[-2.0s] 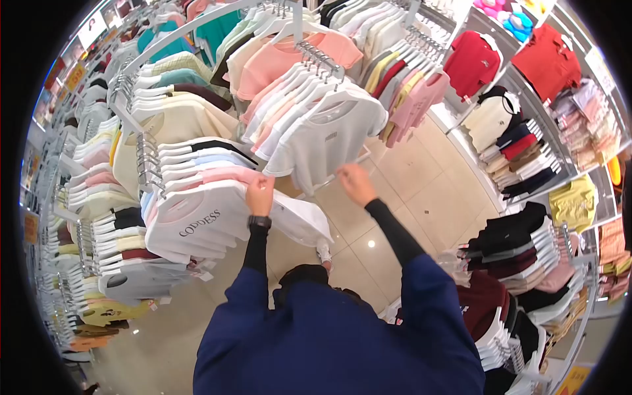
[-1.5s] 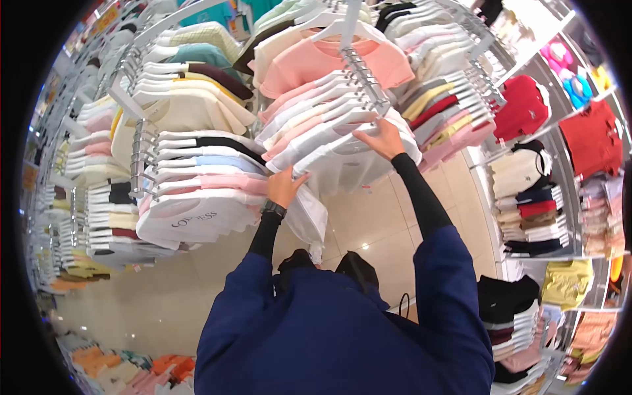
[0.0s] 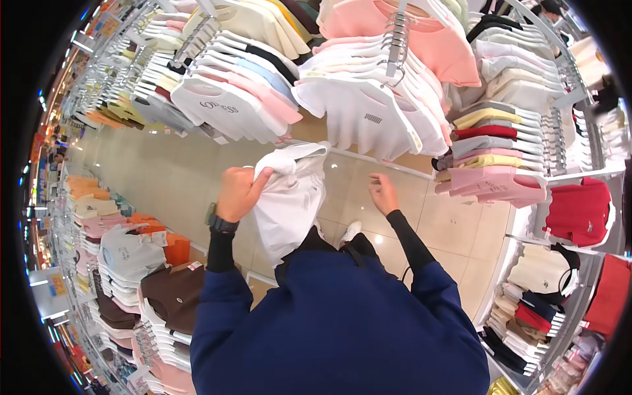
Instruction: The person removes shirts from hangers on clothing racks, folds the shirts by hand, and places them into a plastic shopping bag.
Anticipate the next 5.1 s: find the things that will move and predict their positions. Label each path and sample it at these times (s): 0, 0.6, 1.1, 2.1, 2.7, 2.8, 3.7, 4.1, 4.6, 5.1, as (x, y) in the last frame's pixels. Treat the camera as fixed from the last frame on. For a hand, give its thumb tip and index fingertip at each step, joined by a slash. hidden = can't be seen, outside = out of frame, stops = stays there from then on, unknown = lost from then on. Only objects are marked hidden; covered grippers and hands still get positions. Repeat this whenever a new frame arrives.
light grey T-shirt with small dark logo: (291, 188) (239, 206) (191, 191) (130, 163) (94, 174) (93, 175) (90, 164) (85, 146) (86, 149) (82, 151)
translucent white plastic bag: (276, 237) (197, 261) (161, 241) (126, 209) (83, 198) (79, 199) (80, 189) (86, 168) (79, 172) (81, 167)
left hand: (270, 170)/(253, 185) (177, 202)/(179, 205) (137, 192)/(146, 203) (121, 167)/(122, 156) (76, 172)/(76, 165) (74, 170)/(74, 163) (83, 168)/(83, 165) (88, 162)/(87, 157) (81, 161)/(81, 158) (80, 153)/(83, 151)
right hand: (368, 189)/(372, 176) (308, 161)/(303, 158) (253, 140)/(255, 132) (152, 166)/(151, 139) (129, 182)/(128, 178) (129, 193)/(129, 187) (98, 166)/(101, 169) (88, 133)/(86, 142) (87, 146)/(90, 148) (84, 144)/(86, 145)

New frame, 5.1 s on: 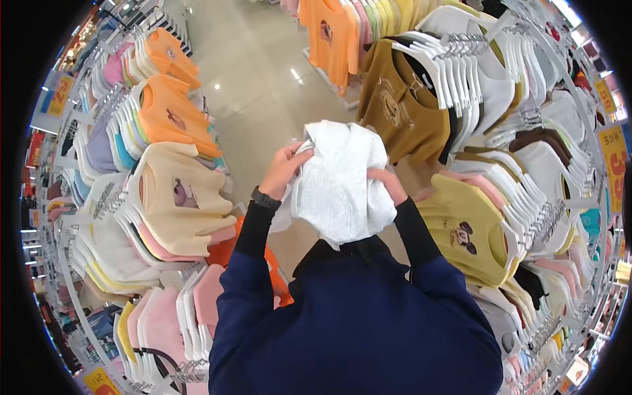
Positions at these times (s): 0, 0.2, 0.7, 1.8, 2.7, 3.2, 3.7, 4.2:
light grey T-shirt with small dark logo: (341, 183) (341, 143) (292, 48) (282, 13) (238, 10) hidden hidden hidden
translucent white plastic bag: (283, 207) (283, 166) (266, 81) (225, 8) outside outside outside outside
left hand: (311, 151)/(313, 140) (298, 103)/(285, 87) (284, 54)/(279, 42) outside outside outside outside outside
right hand: (366, 173)/(352, 161) (356, 137)/(350, 124) (286, 46)/(277, 37) (284, 6)/(284, 11) (238, 3)/(240, 2) (234, 3)/(237, 2) outside outside

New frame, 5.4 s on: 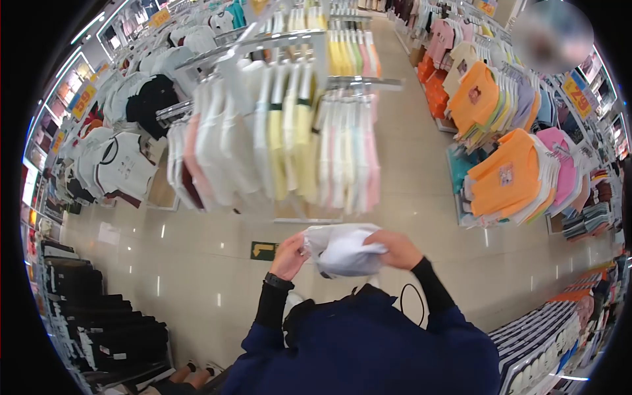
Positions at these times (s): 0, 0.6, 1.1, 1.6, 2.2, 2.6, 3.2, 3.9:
translucent white plastic bag: (341, 252) (176, 245) (154, 234) (117, 181) (125, 149) (125, 114) (160, 87) (175, 64)
white T-shirt with orange cartoon print: (351, 249) (208, 228) (147, 208) (125, 161) (138, 127) (150, 107) (177, 74) (189, 53)
left hand: (300, 236)/(310, 231) (193, 233)/(200, 230) (140, 205)/(148, 199) (123, 167)/(132, 166) (131, 122)/(134, 123) (141, 88)/(142, 92) (163, 79)/(167, 77) (185, 45)/(187, 47)
right hand: (380, 251)/(369, 243) (226, 206)/(231, 187) (152, 197)/(160, 181) (118, 175)/(126, 155) (151, 110)/(153, 108) (173, 96)/(175, 102) (185, 58)/(183, 59) (194, 55)/(196, 58)

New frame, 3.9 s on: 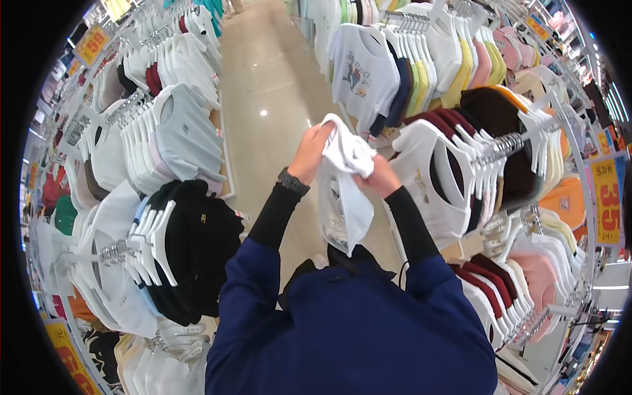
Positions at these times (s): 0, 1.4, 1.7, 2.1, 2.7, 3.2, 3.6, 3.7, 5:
translucent white plastic bag: (346, 212) (225, 30) (224, 20) (234, 3) outside outside outside stops
white T-shirt with orange cartoon print: (348, 150) (252, 16) (252, 1) outside outside outside outside stops
left hand: (330, 123)/(342, 132) (242, 4)/(243, 5) outside outside outside outside outside outside outside
right hand: (360, 152)/(350, 154) (268, 10)/(267, 8) outside outside outside outside outside outside outside

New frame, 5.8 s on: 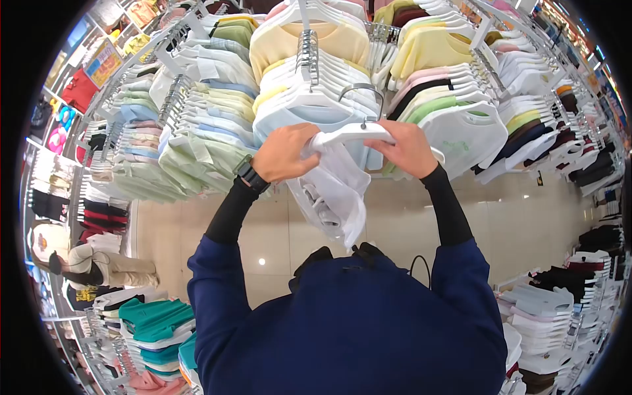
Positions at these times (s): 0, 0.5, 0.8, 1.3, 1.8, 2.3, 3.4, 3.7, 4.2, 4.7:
translucent white plastic bag: (331, 209) (332, 201) (330, 197) (308, 210) (296, 220) (307, 209) (288, 189) (276, 192) (259, 189) (266, 205)
white T-shirt with orange cartoon print: (336, 173) (341, 166) (337, 163) (344, 166) (353, 170) (349, 168) (326, 163) (321, 156) (316, 152) (310, 152)
white plastic hanger: (360, 131) (368, 120) (369, 119) (335, 132) (344, 137) (340, 134) (315, 110) (312, 105) (314, 109) (318, 106)
left hand: (321, 152)/(318, 140) (330, 143)/(314, 131) (325, 144)/(311, 131) (290, 155)/(278, 149) (296, 164)/(285, 157) (293, 162)/(282, 157) (283, 140)/(274, 138) (282, 130)/(270, 130) (269, 141)/(262, 134) (264, 178)/(262, 169)
right hand: (366, 144)/(372, 129) (381, 168)/(392, 162) (353, 160)/(360, 155) (405, 125)/(406, 121) (407, 124)/(406, 119) (408, 124)/(405, 116) (348, 123)/(351, 114) (343, 116)/(346, 105) (360, 139)/(367, 124) (366, 171)/(374, 167)

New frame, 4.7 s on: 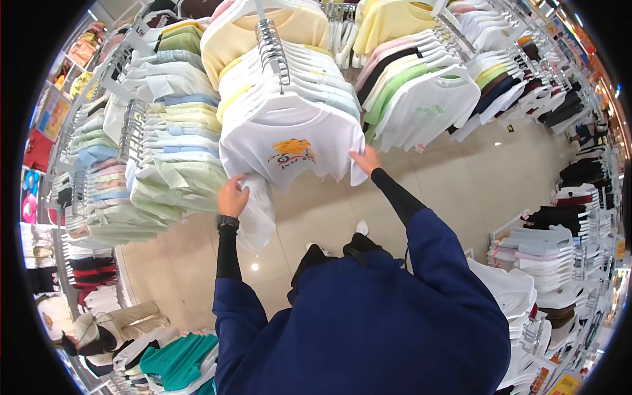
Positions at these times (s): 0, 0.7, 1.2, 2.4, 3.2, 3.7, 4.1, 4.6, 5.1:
translucent white plastic bag: (257, 215) (314, 235) (350, 199) (337, 199) (338, 229) (411, 197) (432, 172) (431, 119) (466, 108)
white T-shirt with orange cartoon print: (291, 148) (296, 143) (318, 133) (319, 132) (318, 141) (312, 137) stops
white T-shirt with green print on hanger: (430, 111) (430, 111) (430, 111) (430, 111) (430, 111) (430, 111) (430, 111) (435, 106) (434, 99)
left hand: (248, 188)/(243, 178) (328, 193)/(302, 174) (344, 163)/(346, 164) (341, 163)/(336, 149) (342, 204)/(343, 203) (390, 165)/(393, 165) (412, 134)/(410, 137) (444, 79)/(443, 67) (457, 74)/(449, 67)
right hand: (350, 154)/(355, 149) (321, 160)/(319, 170) (360, 188)/(367, 158) (359, 167)/(349, 151) (359, 178)/(360, 174) (433, 196)/(430, 194) (459, 171)/(456, 170) (479, 85)/(480, 78) (472, 89)/(470, 80)

